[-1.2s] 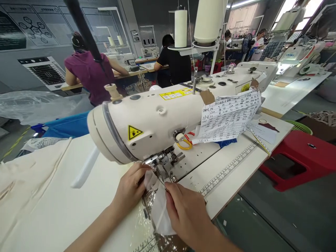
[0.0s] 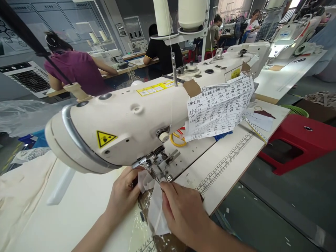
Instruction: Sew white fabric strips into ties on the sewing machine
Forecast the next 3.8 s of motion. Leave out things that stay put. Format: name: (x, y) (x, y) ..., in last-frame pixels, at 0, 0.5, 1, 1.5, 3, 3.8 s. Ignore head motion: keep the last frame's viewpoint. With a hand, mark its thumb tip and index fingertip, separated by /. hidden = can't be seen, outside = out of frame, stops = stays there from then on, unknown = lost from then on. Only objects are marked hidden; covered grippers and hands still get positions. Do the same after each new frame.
wooden-handled awl: (159, 183) (158, 183) (174, 213) (160, 184) (159, 182) (158, 182)
right hand: (167, 196)/(160, 190) (165, 196)/(159, 189) (176, 217)/(166, 218) (169, 193)/(161, 187) (167, 195)/(161, 186) (166, 195)/(160, 185)

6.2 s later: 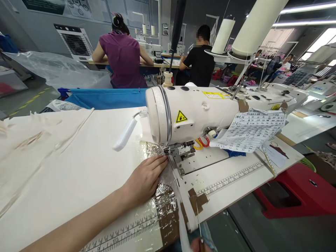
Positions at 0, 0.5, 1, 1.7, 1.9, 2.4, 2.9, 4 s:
sheer white fabric piece: (177, 196) (184, 214) (179, 214) (176, 202) (173, 201) (170, 193) (168, 186) (163, 183)
wooden-handled awl: hidden hidden (201, 213) (192, 193) (188, 191) (184, 185) (181, 180) (174, 169)

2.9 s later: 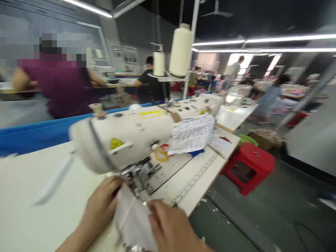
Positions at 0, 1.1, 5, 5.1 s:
sheer white fabric piece: (132, 218) (126, 219) (141, 247) (143, 246)
wooden-handled awl: (147, 204) (138, 195) hidden hidden
right hand: (145, 224)/(141, 212) (144, 206)/(138, 199) unknown

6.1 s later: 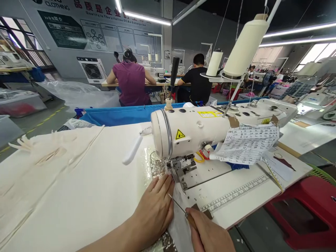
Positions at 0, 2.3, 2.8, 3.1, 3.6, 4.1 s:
sheer white fabric piece: (180, 220) (160, 169) (159, 168) (158, 164) (157, 159) (157, 159)
narrow white tape strip: (187, 215) (187, 215) (187, 215) (187, 215) (173, 191) (172, 187)
left hand: (172, 200)/(176, 183) (175, 200)/(177, 184) (175, 200)/(177, 183) (174, 197)/(176, 180) (168, 188)/(173, 175) (166, 187)/(173, 176)

